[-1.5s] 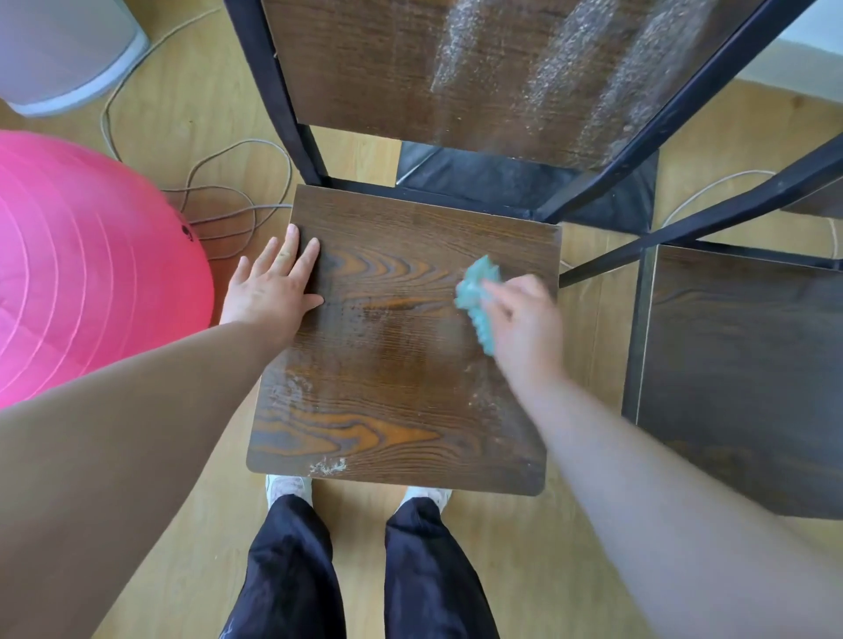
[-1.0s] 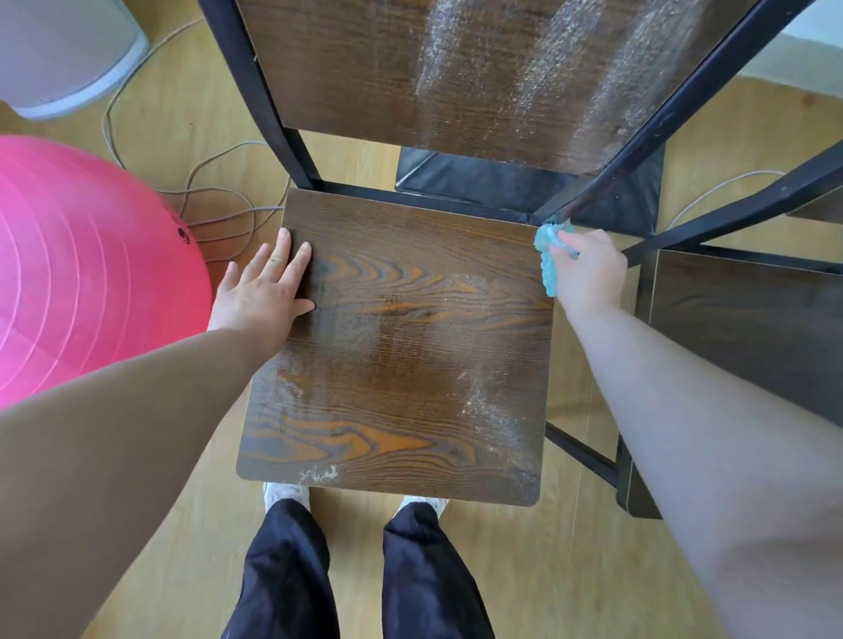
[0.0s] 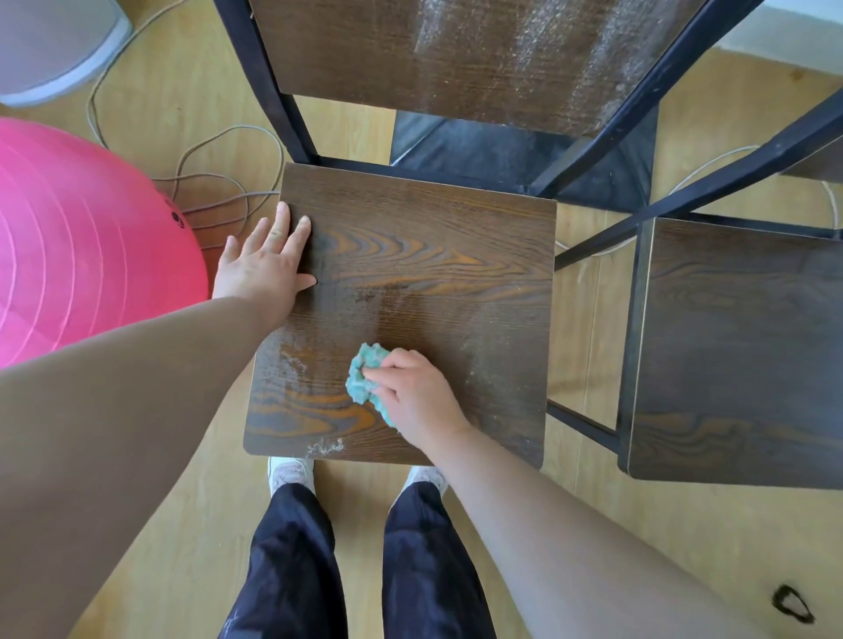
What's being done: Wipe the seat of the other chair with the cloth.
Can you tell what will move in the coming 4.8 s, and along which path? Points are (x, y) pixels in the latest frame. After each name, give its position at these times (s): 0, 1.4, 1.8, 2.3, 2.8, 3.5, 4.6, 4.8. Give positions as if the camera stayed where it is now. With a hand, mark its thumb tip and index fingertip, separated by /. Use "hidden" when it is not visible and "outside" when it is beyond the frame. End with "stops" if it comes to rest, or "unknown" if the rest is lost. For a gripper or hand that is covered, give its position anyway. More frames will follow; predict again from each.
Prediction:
light blue-green cleaning cloth: (367, 378) (345, 413) (286, 452) (397, 307) (257, 442) (541, 306) (414, 410) (374, 448)
left hand: (308, 271)/(299, 214) (293, 321)/(289, 264) (282, 329)/(286, 274) (283, 331)/(287, 276) (267, 320)/(268, 266) (383, 321)/(383, 266) (389, 326)/(390, 271) (384, 339)/(385, 282)
right hand: (383, 385)/(368, 368) (356, 425)/(347, 405) (295, 461)/(289, 442) (404, 308)/(406, 294) (277, 470)/(257, 449) (547, 306)/(546, 295) (428, 426)/(416, 409) (391, 474)/(374, 453)

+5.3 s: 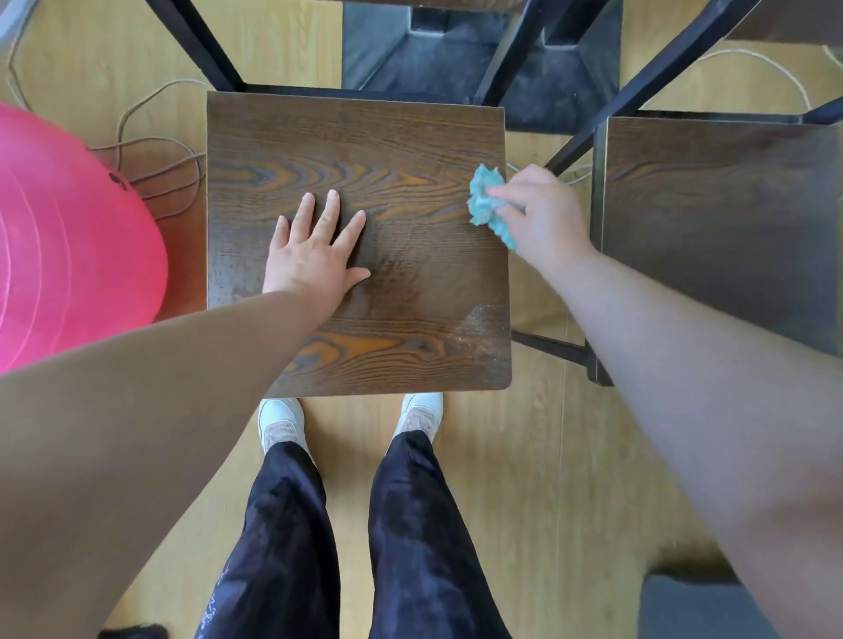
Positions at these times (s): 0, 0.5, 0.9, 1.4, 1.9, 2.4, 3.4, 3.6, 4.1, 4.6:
light blue-green cleaning cloth: (487, 202) (486, 245) (490, 330) (493, 272) (483, 219) (447, 365) (496, 367) (487, 367) (422, 369) (308, 374)
left hand: (367, 262)/(357, 205) (366, 262)/(356, 205) (366, 263)/(355, 206) (365, 262)/(355, 205) (365, 262)/(355, 204) (366, 262)/(355, 205) (365, 265)/(353, 206) (338, 279)/(328, 214) (263, 296)/(257, 231) (229, 297)/(222, 240)
right hand: (504, 205)/(490, 195) (500, 253)/(486, 243) (502, 337)/(485, 325) (495, 269)/(494, 255) (484, 218)/(485, 208) (454, 370)/(448, 363) (504, 365)/(502, 356) (494, 369)/(494, 359) (428, 371)/(429, 361) (311, 374)/(313, 367)

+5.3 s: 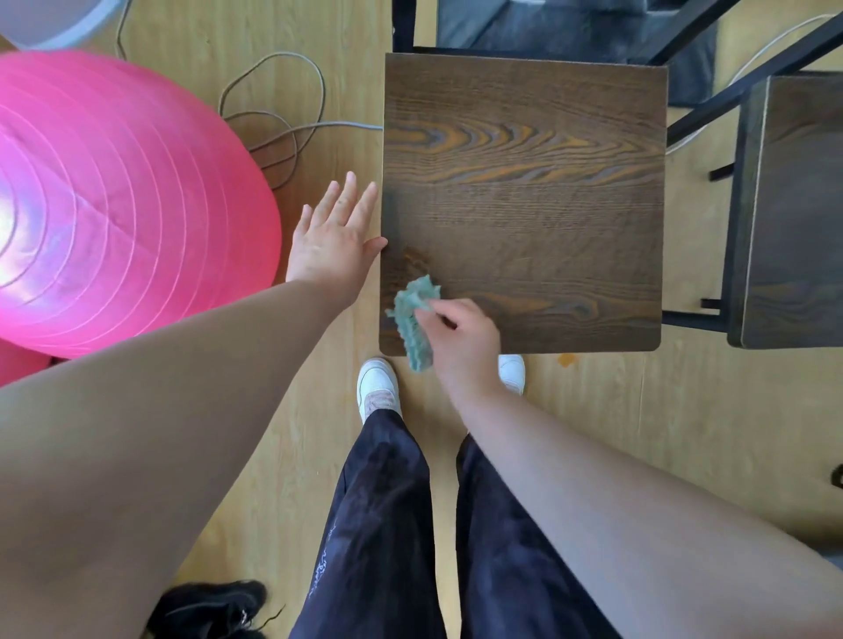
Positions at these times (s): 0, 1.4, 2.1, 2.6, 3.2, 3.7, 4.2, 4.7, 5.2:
light blue-green cleaning cloth: (415, 318) (410, 84) (392, 84) (397, 181) (420, 309) (471, 344) (606, 155) (501, 250) (451, 372)
left hand: (377, 234)/(365, 180) (391, 199)/(382, 146) (372, 207)/(354, 154) (361, 210)/(345, 158) (400, 237)/(386, 188) (423, 239)/(407, 190) (422, 240)/(406, 190) (423, 240)/(406, 189) (423, 262)/(411, 209)
right hand: (422, 312)/(422, 305) (417, 69)/(422, 62) (393, 63)/(395, 51) (397, 179)/(393, 168) (428, 310)/(416, 303) (479, 342)/(469, 335) (615, 141)/(616, 132) (505, 251)/(501, 241) (457, 365)/(445, 357)

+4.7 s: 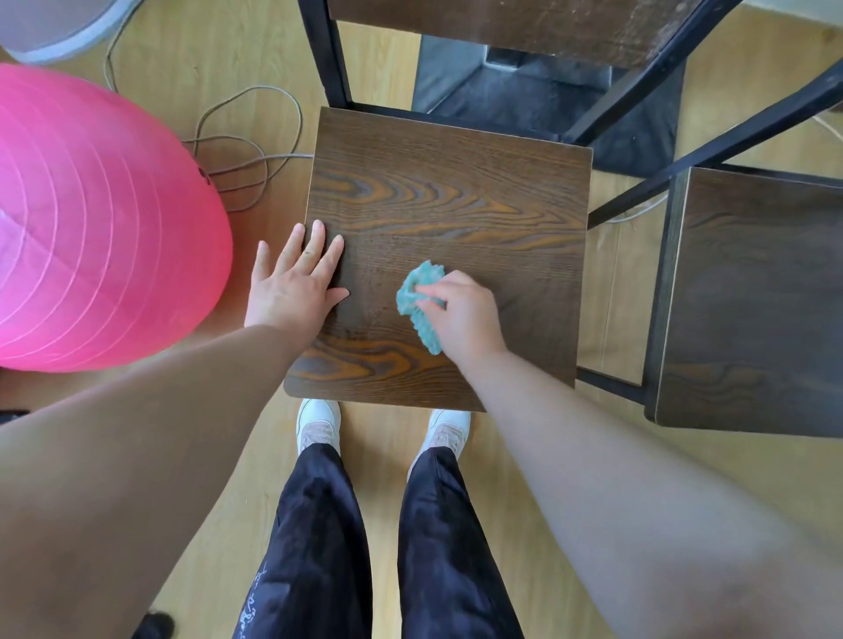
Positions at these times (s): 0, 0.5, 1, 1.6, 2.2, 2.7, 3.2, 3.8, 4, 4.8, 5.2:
light blue-green cleaning cloth: (420, 300) (357, 417) (428, 332) (456, 268) (436, 257) (434, 259) (448, 253) (466, 268) (470, 281) (457, 248) (454, 226)
left hand: (343, 282)/(332, 232) (339, 304)/(333, 252) (367, 296)/(356, 251) (432, 285)/(429, 277) (424, 275)/(424, 278) (426, 276)/(430, 278) (412, 259)/(413, 263) (398, 268)/(396, 272) (398, 278)/(394, 288) (397, 233)/(398, 240) (368, 204)/(358, 193)
right hand: (422, 302)/(422, 291) (361, 411)/(354, 400) (437, 320)/(441, 306) (470, 258)/(469, 245) (452, 270)/(463, 264) (446, 281)/(442, 272) (485, 256)/(480, 252) (525, 276)/(522, 270) (535, 286)/(532, 281) (516, 236)/(507, 244) (526, 209)/(525, 225)

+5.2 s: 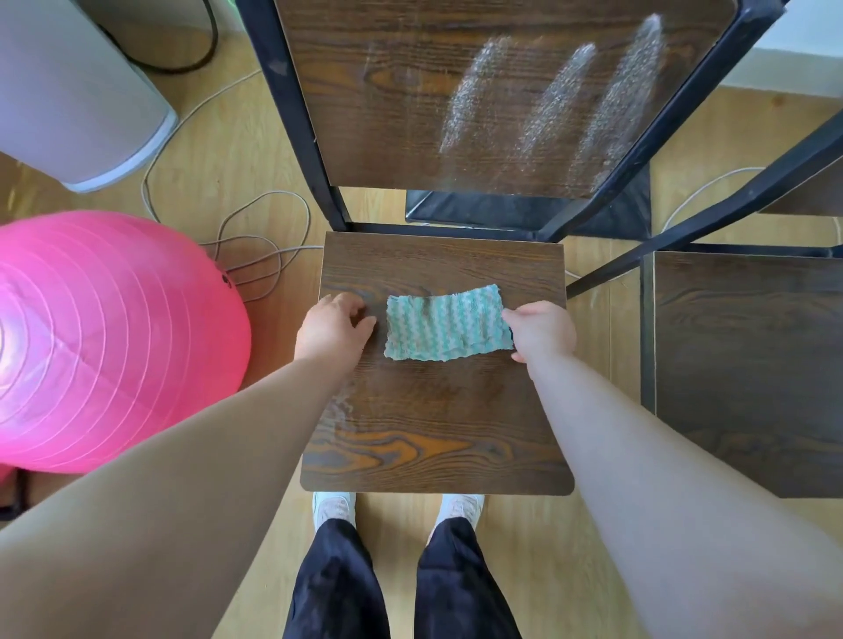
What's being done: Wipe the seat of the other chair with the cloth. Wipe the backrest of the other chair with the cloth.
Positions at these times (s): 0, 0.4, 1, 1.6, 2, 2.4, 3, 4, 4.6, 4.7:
light blue-green cleaning cloth: (447, 324) (444, 324) (446, 325) (399, 331) (401, 329) (403, 326) (404, 288) (252, 21) (311, 186) (324, 204)
left hand: (369, 314)/(360, 303) (362, 341)/(350, 298) (355, 354)/(337, 306) (345, 358)/(327, 307) (347, 352)/(329, 302) (344, 356)/(326, 305) (352, 361)/(332, 302) (358, 309)/(338, 256) stops
right hand: (508, 307)/(509, 320) (489, 318)/(503, 330) (493, 322)/(505, 306) (410, 327)/(412, 316) (392, 322)/(412, 297) (407, 325)/(413, 304) (418, 277)/(422, 259) (277, 18)/(259, 0) (323, 188)/(314, 174) (341, 220)/(328, 200)

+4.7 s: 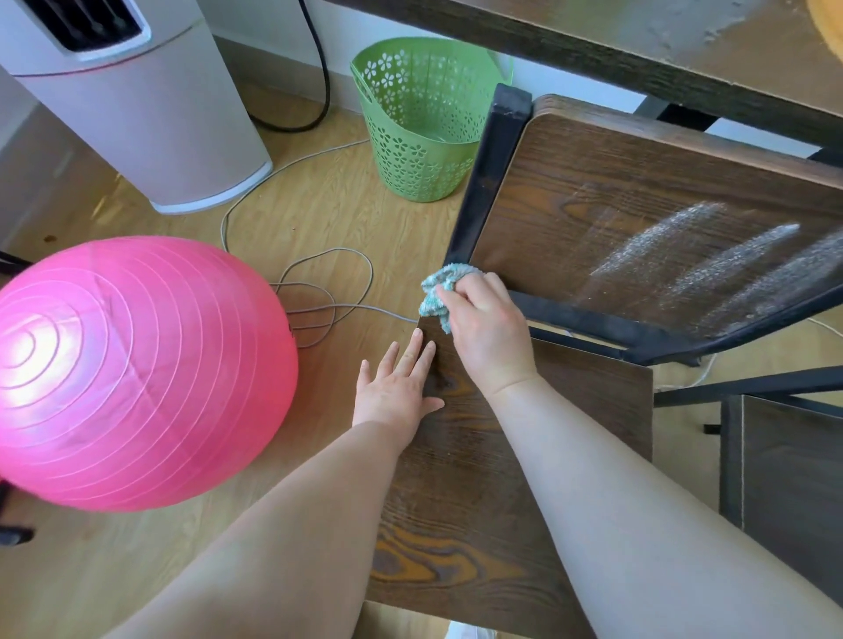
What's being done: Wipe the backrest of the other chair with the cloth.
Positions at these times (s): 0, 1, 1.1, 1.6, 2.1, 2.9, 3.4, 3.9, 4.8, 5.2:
light blue-green cleaning cloth: (444, 291) (514, 263) (506, 275) (632, 216) (707, 195) (563, 313) (832, 197) (629, 308) outside (706, 305)
left hand: (438, 395)/(428, 339) (436, 397)/(426, 341) (436, 397)/(426, 341) (442, 393)/(430, 337) (488, 386)/(476, 332) (482, 389)/(473, 333) (483, 388)/(473, 333) (483, 387)/(472, 333) (534, 404)/(528, 347) (531, 402)/(525, 346)
right hand: (456, 310)/(449, 288) (530, 263)/(521, 259) (519, 277)/(511, 276) (662, 231)/(645, 214) (730, 201)/(716, 186) (574, 332)/(573, 326) outside/(832, 196) (639, 318)/(631, 311) outside (717, 318)/(701, 305)

